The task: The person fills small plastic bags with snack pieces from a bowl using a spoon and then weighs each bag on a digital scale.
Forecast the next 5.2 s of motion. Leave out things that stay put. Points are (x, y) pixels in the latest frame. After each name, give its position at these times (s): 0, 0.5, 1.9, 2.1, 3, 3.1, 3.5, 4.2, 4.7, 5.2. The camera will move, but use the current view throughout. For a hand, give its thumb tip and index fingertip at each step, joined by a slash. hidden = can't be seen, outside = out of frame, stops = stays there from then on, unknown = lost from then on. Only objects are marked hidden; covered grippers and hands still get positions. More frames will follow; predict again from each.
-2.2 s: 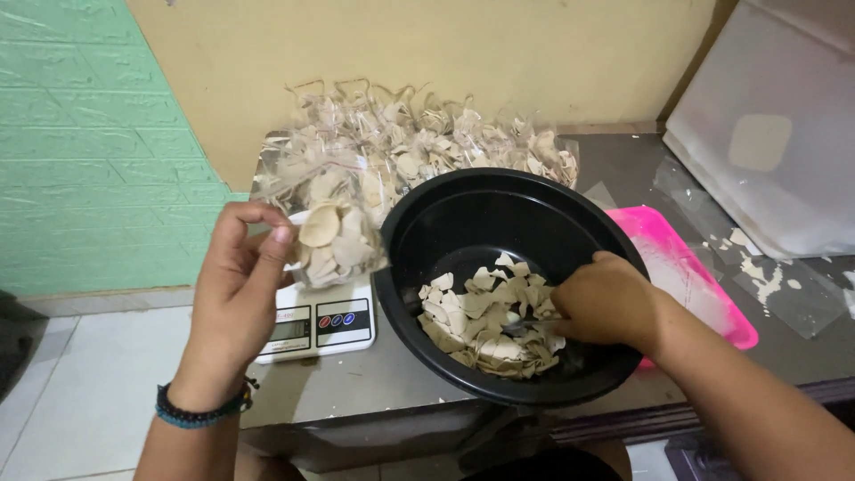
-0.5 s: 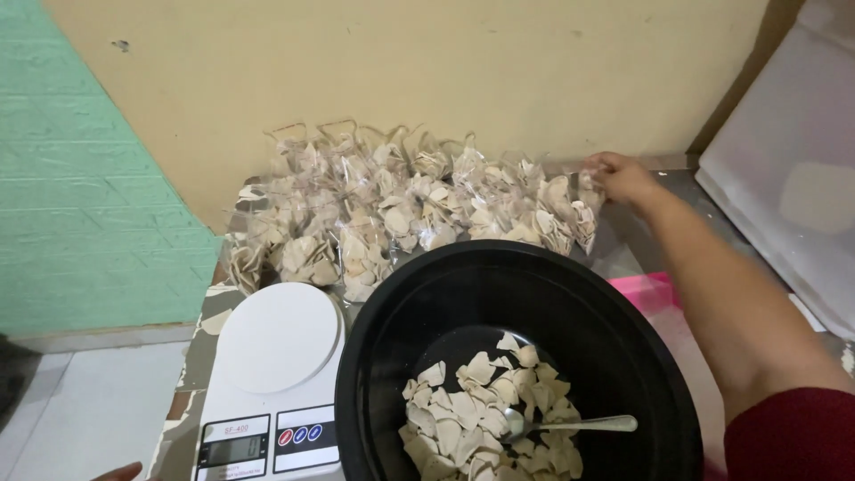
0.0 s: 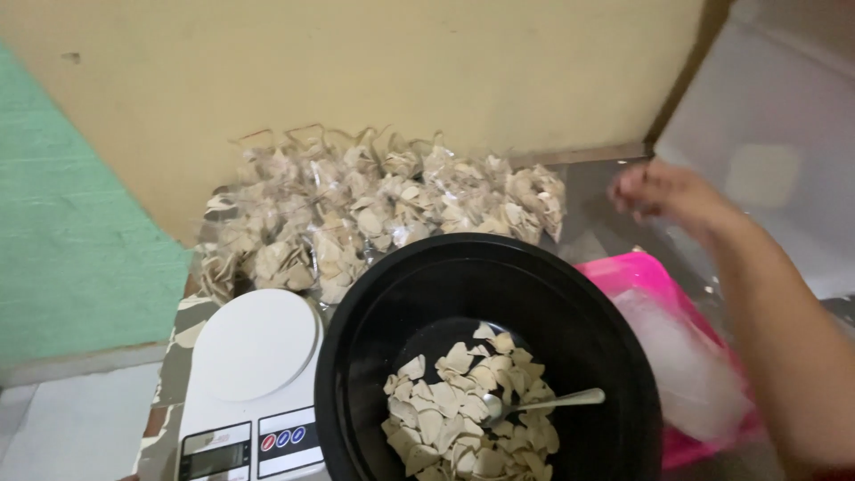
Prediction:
small clear plastic bag: hidden hidden outside outside (486, 451) (494, 403) (407, 444) (360, 362) stops
metal spoon: (537, 405) (537, 405) (535, 406) (544, 390) outside (505, 442) outside (535, 376) (503, 414) (501, 475)
left hand: (46, 388)/(56, 390) outside/(177, 469) outside outside outside/(432, 438) outside/(393, 376) (365, 423)/(349, 335) (256, 356)/(323, 328) (232, 366)/(328, 324) (241, 369)/(327, 332)
right hand: (627, 190)/(620, 197) (702, 379)/(684, 366) (562, 400)/(569, 403) (602, 370)/(581, 356) outside/(509, 470) (584, 470)/outside outside/(535, 407) (585, 377)/(581, 367) (536, 380)/(529, 379) (528, 446)/(514, 451)

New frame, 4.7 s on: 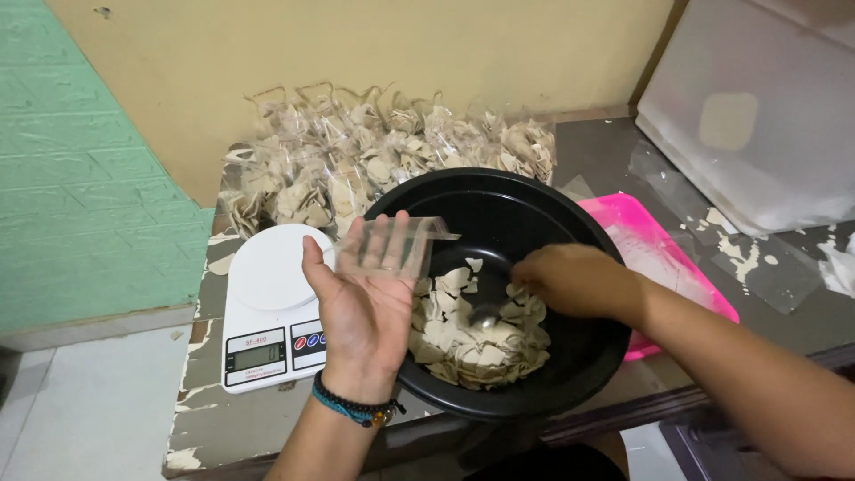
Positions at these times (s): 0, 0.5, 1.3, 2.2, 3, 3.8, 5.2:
small clear plastic bag: (391, 246) (394, 245) (405, 238) (390, 238) (407, 240) (408, 228) (413, 231)
metal spoon: (500, 309) (499, 337) (461, 221) (486, 304) (542, 289) (547, 200) (534, 293)
left hand: (300, 237)/(361, 223) (307, 238)/(362, 226) (329, 231)/(383, 226) (304, 245)/(368, 217) (326, 234)/(369, 226) (342, 226)/(403, 201) (343, 227)/(398, 222)
right hand: (526, 283)/(520, 287) (519, 319)/(509, 328) (514, 225)/(501, 224) (502, 294)/(484, 300) (569, 266)/(559, 284) (603, 194)/(601, 195) (563, 270)/(549, 280)

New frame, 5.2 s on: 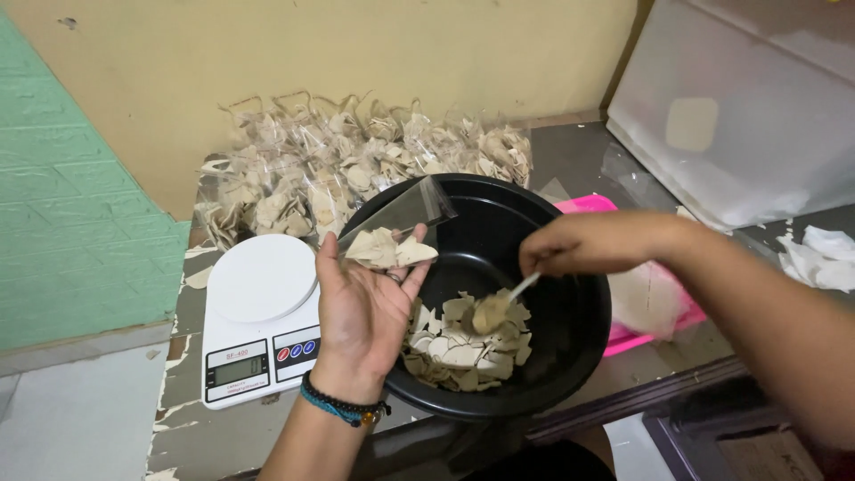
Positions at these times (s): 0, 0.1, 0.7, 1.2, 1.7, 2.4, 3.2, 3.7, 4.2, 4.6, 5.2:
small clear plastic bag: (395, 234) (396, 233) (422, 215) (444, 233) (413, 232) (418, 239) (425, 241) (471, 253) (461, 247) (453, 244) (450, 241)
metal spoon: (516, 291) (519, 263) (463, 189) (490, 196) (491, 170) (530, 208) (566, 243) (518, 210) (516, 191) (532, 196) (574, 173)
left hand: (325, 232)/(380, 226) (329, 231)/(369, 218) (399, 230)/(431, 238) (426, 237)/(444, 234) (386, 230)/(416, 220) (368, 226)/(406, 225) (408, 251)/(408, 230) (441, 260)/(445, 248) (432, 254)/(464, 243) (441, 257)/(435, 251) (435, 257)/(423, 252)
right hand: (542, 267)/(530, 278) (554, 239)/(543, 256) (498, 175)/(493, 172) (540, 175)/(536, 187) (555, 156)/(537, 157) (488, 311)/(477, 320) (598, 222)/(579, 240) (551, 182)/(547, 204) (569, 172)/(574, 175) (600, 169)/(581, 171) (646, 161)/(624, 159)

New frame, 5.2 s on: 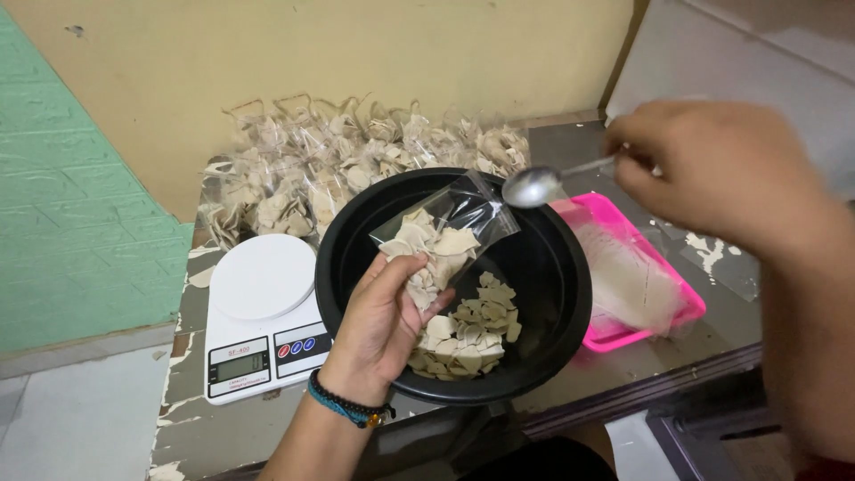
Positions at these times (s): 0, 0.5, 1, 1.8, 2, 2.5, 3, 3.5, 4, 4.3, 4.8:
small clear plastic bag: (441, 242) (432, 240) (424, 236) (441, 241) (440, 237) (441, 225) (377, 226) (214, 263) (257, 262) (259, 269) (263, 269)
metal spoon: (561, 175) (489, 297) (505, 297) (498, 191) (490, 166) (590, 165) (560, 270) (555, 296) stops
left hand: (427, 257)/(415, 253) (417, 253)/(412, 245) (414, 248)/(407, 243) (427, 251)/(420, 245) (418, 255)/(435, 236) (430, 264)/(411, 236) (390, 286)/(366, 214) (223, 263)/(231, 263) (259, 254)/(246, 257) (256, 260)/(222, 258) (174, 264)/(158, 276)
right hand: (628, 164)/(609, 161) (517, 276)/(513, 284) (525, 285)/(517, 287) (538, 174)/(534, 179) (539, 159)/(546, 162) (653, 188)/(634, 177) (594, 281)/(583, 276) (597, 302)/(581, 301) (602, 306)/(583, 304) stops

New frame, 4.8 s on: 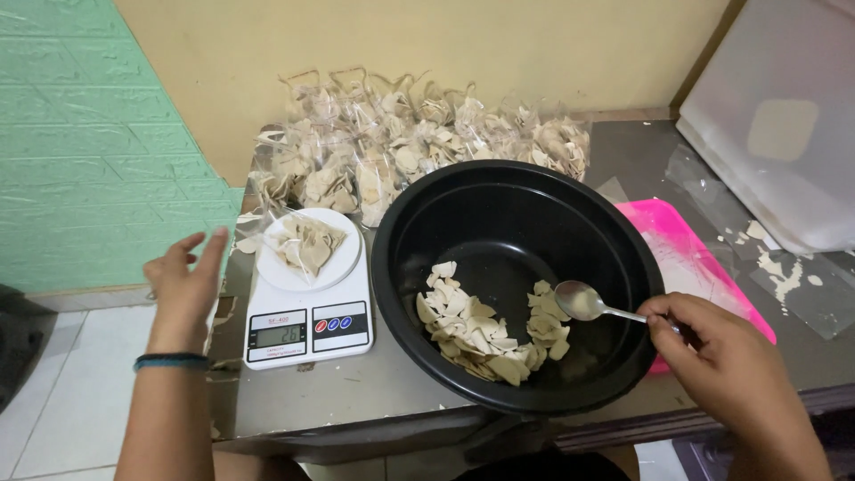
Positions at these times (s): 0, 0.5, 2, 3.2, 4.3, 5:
small clear plastic bag: (302, 243) (302, 243) (287, 242) (378, 226) (463, 223) (466, 222)
metal spoon: (609, 310) (612, 311) (568, 285) (527, 284) (528, 314) (510, 292)
left hand: (220, 228)/(204, 238) (111, 252)/(110, 264) (255, 251)/(257, 255) (374, 261)/(348, 222) (471, 244)/(452, 202) (475, 246)/(458, 204)
right hand: (659, 326)/(639, 326) (665, 323)/(639, 316) (613, 290)/(602, 285) (560, 264)/(555, 274) (546, 294)/(532, 303) (537, 269)/(529, 273)

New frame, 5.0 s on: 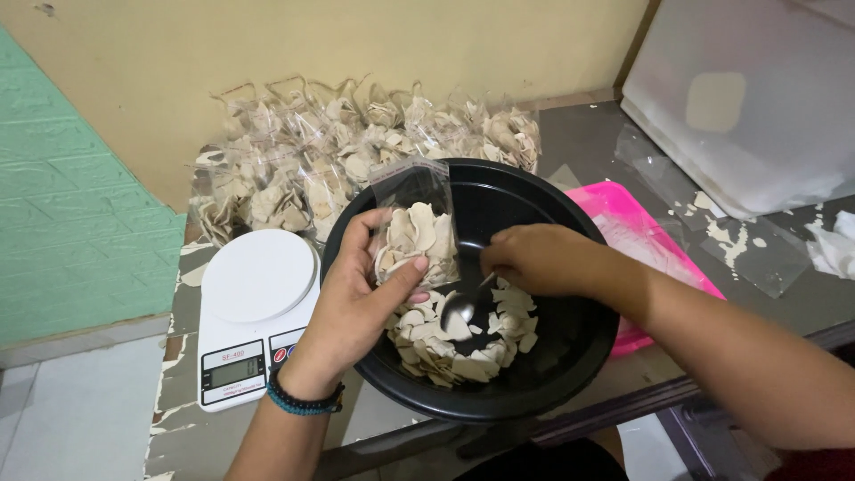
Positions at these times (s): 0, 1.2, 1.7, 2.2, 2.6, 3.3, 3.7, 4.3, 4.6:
small clear plastic bag: (415, 232) (421, 233) (423, 231) (425, 230) (425, 233) (426, 234) (427, 232) (444, 248) (442, 246)
metal spoon: (472, 297) (442, 303) (428, 312) (496, 319) (481, 300) (471, 285) (470, 298) (545, 148) (490, 150)
left hand: (420, 262)/(401, 218) (427, 263)/(408, 217) (429, 262)/(409, 215) (430, 260)/(410, 216) (431, 261)/(411, 218) (431, 264)/(412, 219) (430, 262)/(411, 217) (450, 272)/(442, 241) (450, 277)/(444, 234)
right hand: (496, 270)/(489, 274) (475, 275)/(469, 282) (453, 278)/(465, 289) (518, 288)/(509, 293) (502, 277)/(507, 278) (489, 265)/(490, 264) (486, 280)/(484, 283) (587, 129)/(596, 154) (535, 131)/(538, 123)

